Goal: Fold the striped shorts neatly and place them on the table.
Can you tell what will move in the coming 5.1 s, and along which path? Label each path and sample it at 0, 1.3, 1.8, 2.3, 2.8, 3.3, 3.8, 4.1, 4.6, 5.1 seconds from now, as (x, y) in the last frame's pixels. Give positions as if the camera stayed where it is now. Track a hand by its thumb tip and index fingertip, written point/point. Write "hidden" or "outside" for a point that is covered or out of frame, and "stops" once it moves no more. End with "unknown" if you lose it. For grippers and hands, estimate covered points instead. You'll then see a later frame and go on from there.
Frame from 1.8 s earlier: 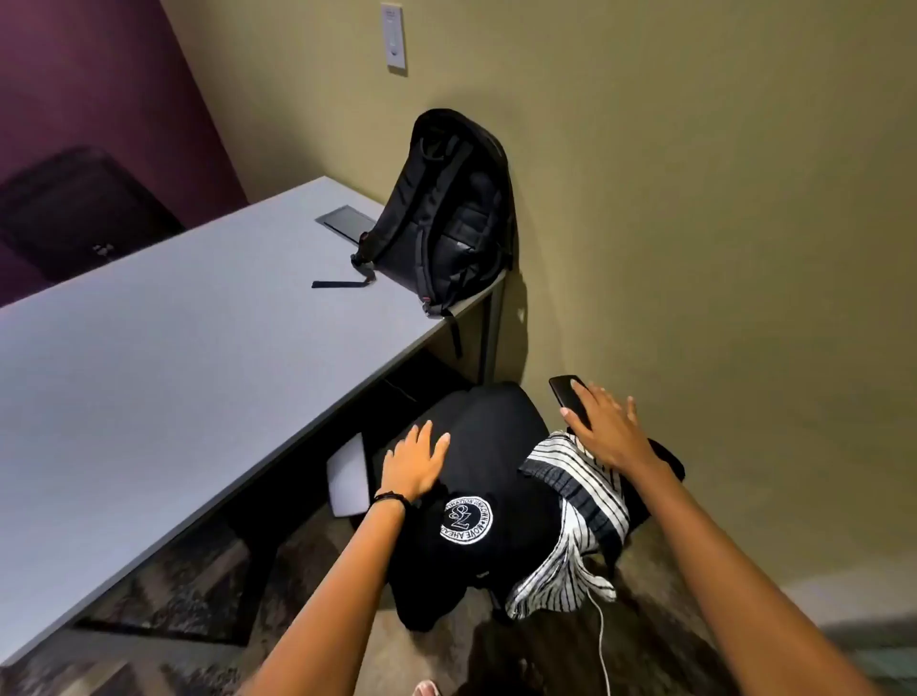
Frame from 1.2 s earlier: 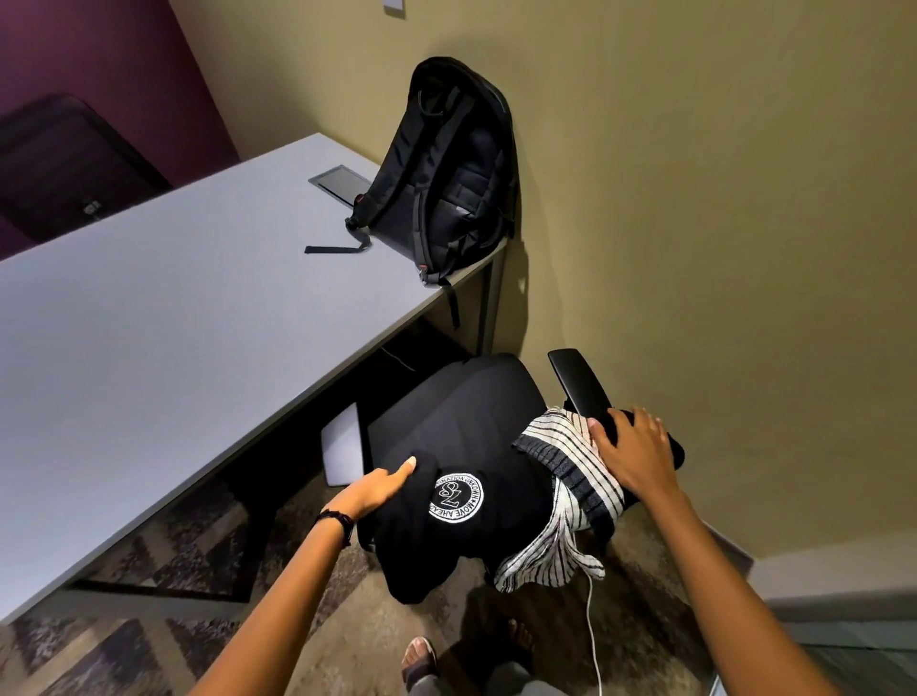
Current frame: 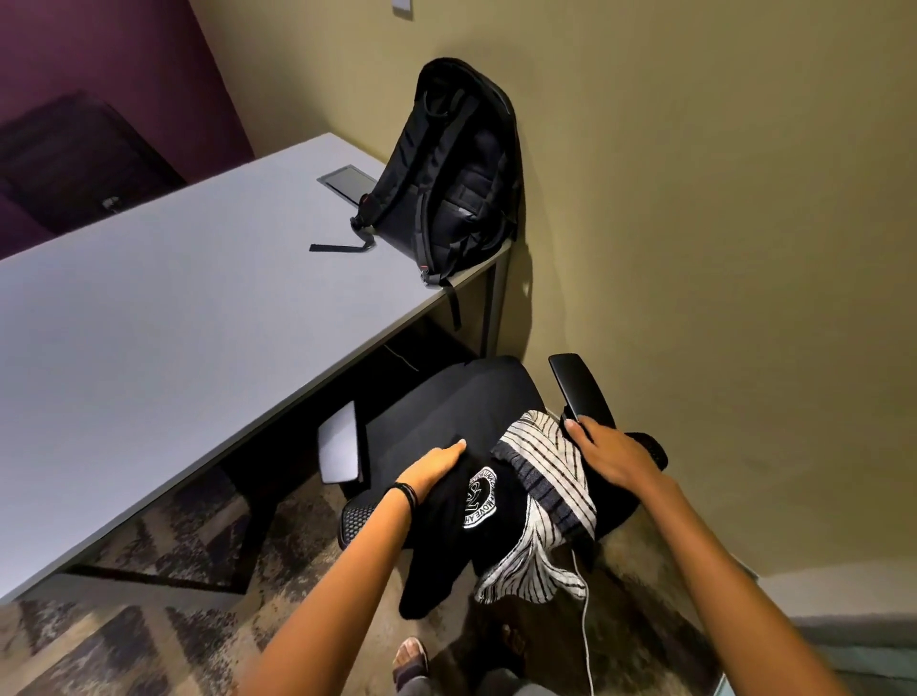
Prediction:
black and white striped cloth: (547, 495) (426, 505) (188, 520) (41, 464) outside outside outside (58, 264) stops
black T-shirt with white logo: (466, 524) (368, 534) (92, 587) outside outside outside outside outside outside outside
left hand: (467, 439)/(462, 464) (397, 417)/(364, 403) (124, 442)/(101, 432) outside outside outside outside (8, 271)/outside (48, 298)/(27, 285) (73, 318)/(53, 300)
right hand: (566, 423)/(577, 418) (388, 410)/(378, 430) (123, 441)/(122, 434) outside outside outside outside (60, 261)/(64, 250) (85, 282)/(83, 274) (104, 290)/(100, 272)

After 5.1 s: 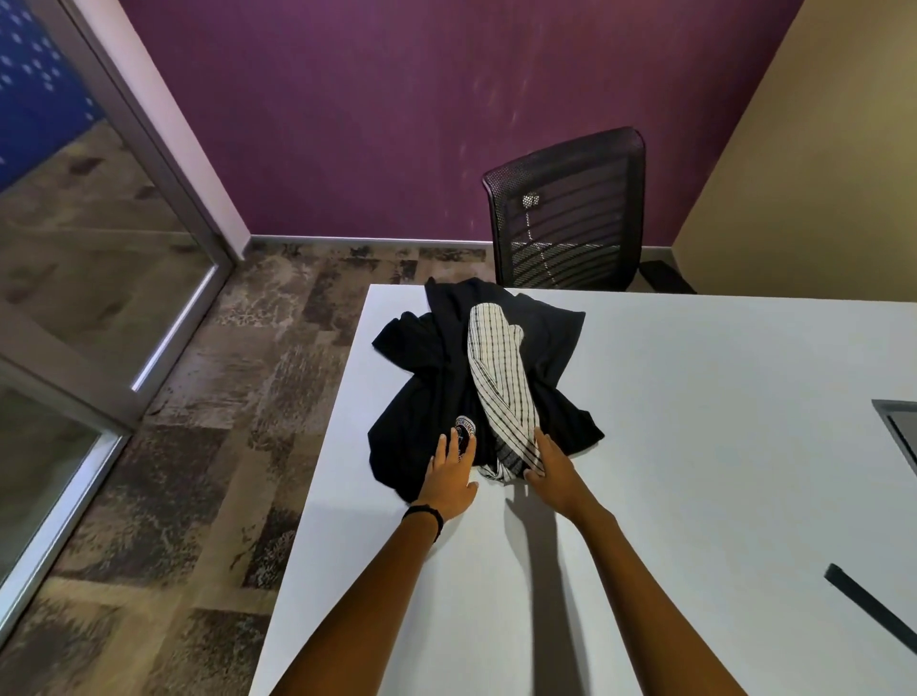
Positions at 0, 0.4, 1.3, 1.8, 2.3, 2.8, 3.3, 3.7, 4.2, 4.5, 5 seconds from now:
black and white striped cloth: (503, 387) (503, 387) (501, 379) (509, 418) (487, 519) (487, 652) (530, 623) (618, 596) (612, 506) (613, 551) outside
left hand: (473, 477)/(468, 431) (474, 499)/(470, 444) (491, 435)/(481, 377) (489, 394)/(498, 348) (503, 356)/(531, 335) (426, 432)/(444, 411) (320, 497)/(339, 467) (311, 419)/(324, 405) (313, 311)/(307, 304) (292, 384)/(272, 408) outside
right hand: (527, 473)/(534, 429) (514, 479)/(525, 435) (517, 401)/(513, 403) (517, 371)/(506, 373) (474, 455)/(526, 355) (692, 513)/(660, 473) outside/(907, 492) outside outside outside outside

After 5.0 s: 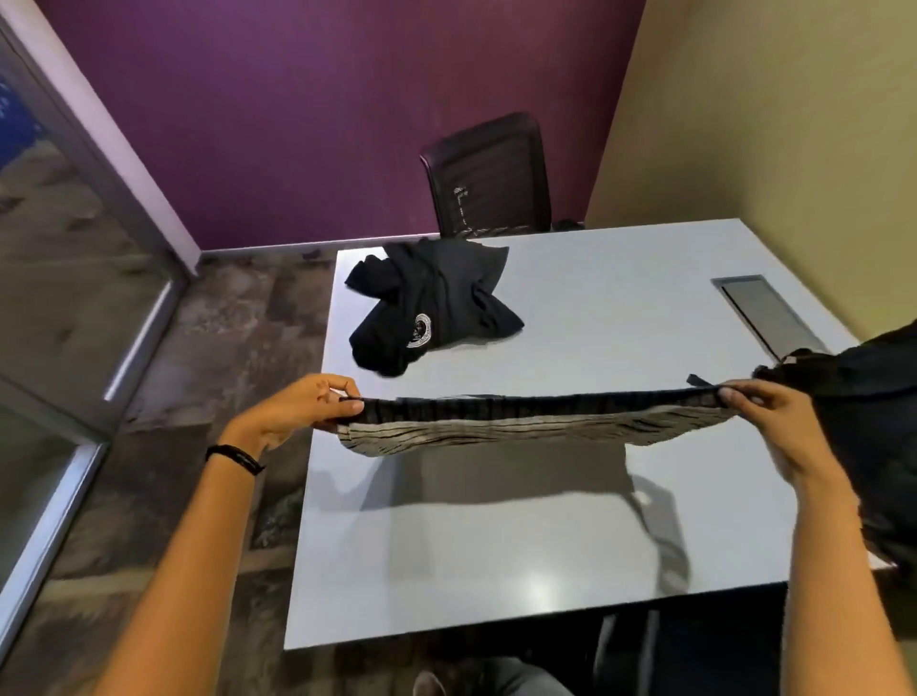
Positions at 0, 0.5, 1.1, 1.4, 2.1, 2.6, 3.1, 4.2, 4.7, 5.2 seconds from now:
black and white striped cloth: (533, 422) (518, 519) (518, 503) (518, 485) (515, 479) (513, 483) (510, 484) (512, 501) (509, 499) (488, 494)
left hand: (370, 412)/(358, 415) (383, 528)/(378, 532) (376, 469)/(378, 465) (380, 443)/(381, 440) (395, 432)/(394, 426) (393, 474)/(382, 465) (392, 531)/(378, 517) (499, 565)/(513, 522) (513, 562)/(518, 529) (501, 427)/(520, 442)
right hand: (720, 389)/(718, 383) (691, 502)/(686, 501) (670, 454)/(667, 447) (651, 423)/(648, 417) (623, 417)/(619, 411) (638, 456)/(640, 452) (650, 507)/(651, 509) (642, 535)/(645, 541) (633, 504)/(637, 502) (524, 479)/(520, 469)

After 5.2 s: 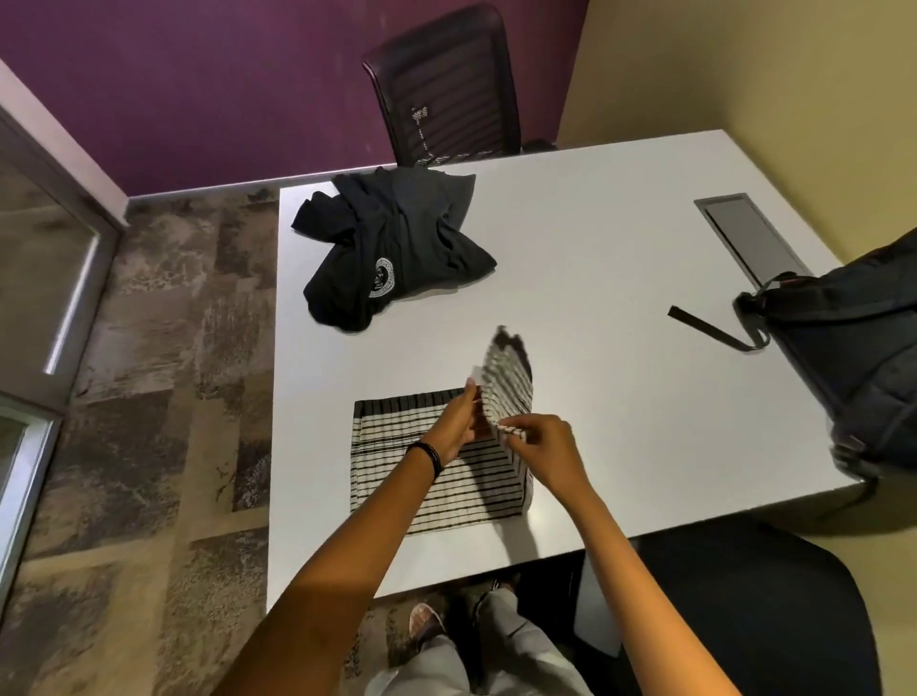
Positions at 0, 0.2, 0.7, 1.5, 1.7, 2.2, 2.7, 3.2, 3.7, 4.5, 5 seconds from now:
black and white striped cloth: (466, 452) (447, 452) (428, 452) (424, 461) (427, 461) (426, 462) (421, 453) (420, 456) (412, 459) (405, 460) (406, 453)
left hand: (476, 380)/(497, 393) (435, 371)/(465, 388) (393, 407)/(401, 399) (388, 427)/(374, 415) (391, 421)/(379, 422) (383, 418)/(377, 433) (365, 396)/(361, 402) (373, 447)/(357, 422) (359, 484)/(350, 438) (302, 518)/(358, 471) (350, 496)/(355, 468)
right hand: (504, 436)/(498, 425) (464, 453)/(457, 441) (405, 472)/(397, 464) (477, 472)/(466, 459) (495, 484)/(495, 459) (499, 495)/(496, 477) (491, 495)/(485, 472) (490, 485)/(490, 476) (473, 501)/(477, 471) (476, 542)/(449, 520) (468, 477)/(459, 478)

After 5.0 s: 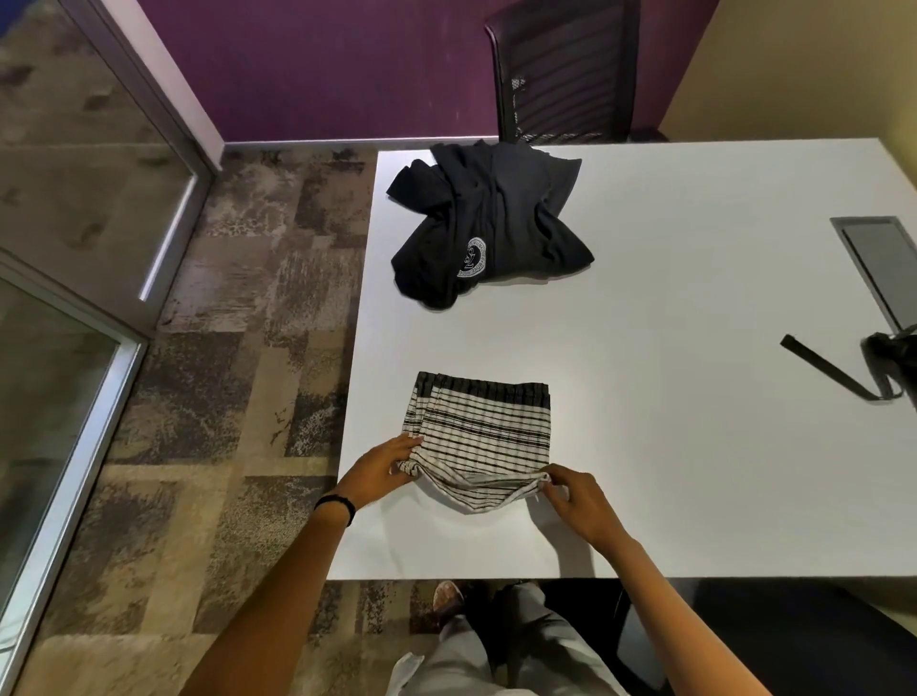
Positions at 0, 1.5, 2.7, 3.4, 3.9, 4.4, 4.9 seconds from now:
black and white striped cloth: (479, 442) (482, 418) (482, 417) (480, 421) stops
left hand: (418, 474)/(425, 447) (411, 384)/(417, 395) (422, 432)/(421, 412) (429, 402)/(417, 378) (470, 422)/(464, 389) (442, 417)/(435, 380) (452, 419)/(440, 376)
right hand: (542, 481)/(532, 479) (551, 374)/(544, 374) (538, 424)/(535, 411) (532, 405)/(530, 378) (490, 422)/(485, 398) (515, 429)/(511, 403) (510, 456)/(505, 386)

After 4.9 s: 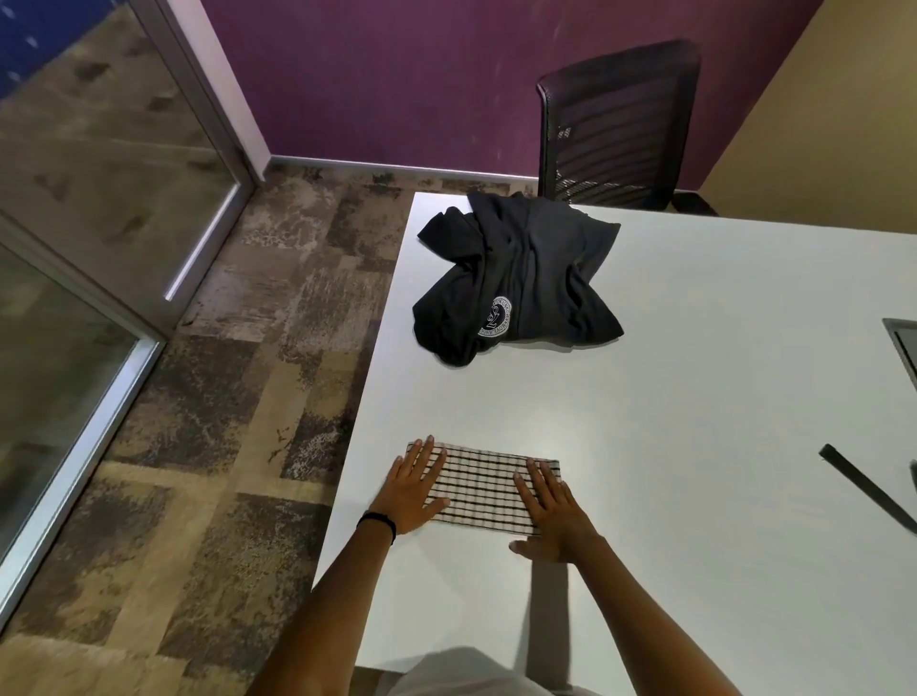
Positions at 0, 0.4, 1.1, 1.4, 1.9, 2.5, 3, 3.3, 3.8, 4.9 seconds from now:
black and white striped cloth: (483, 488) (483, 488) (475, 499) (503, 486) (512, 481) (510, 478) (525, 491) (517, 480) (502, 486) (441, 492)
left hand: (453, 497)/(446, 446) (451, 561)/(444, 470) (484, 531)/(505, 498) (491, 509)/(507, 488) (493, 494)/(507, 465) (470, 495)/(485, 467) (460, 461)/(487, 445) (501, 516)/(496, 475) (478, 530)/(473, 478) (403, 514)/(410, 471)
right hand: (510, 546)/(513, 465) (530, 590)/(518, 488) (535, 517)/(515, 512) (585, 462)/(588, 436) (541, 531)/(526, 500) (542, 503)/(539, 478) (565, 484)/(563, 496) (564, 474)/(556, 481) (541, 478)/(523, 467) (447, 536)/(467, 489)

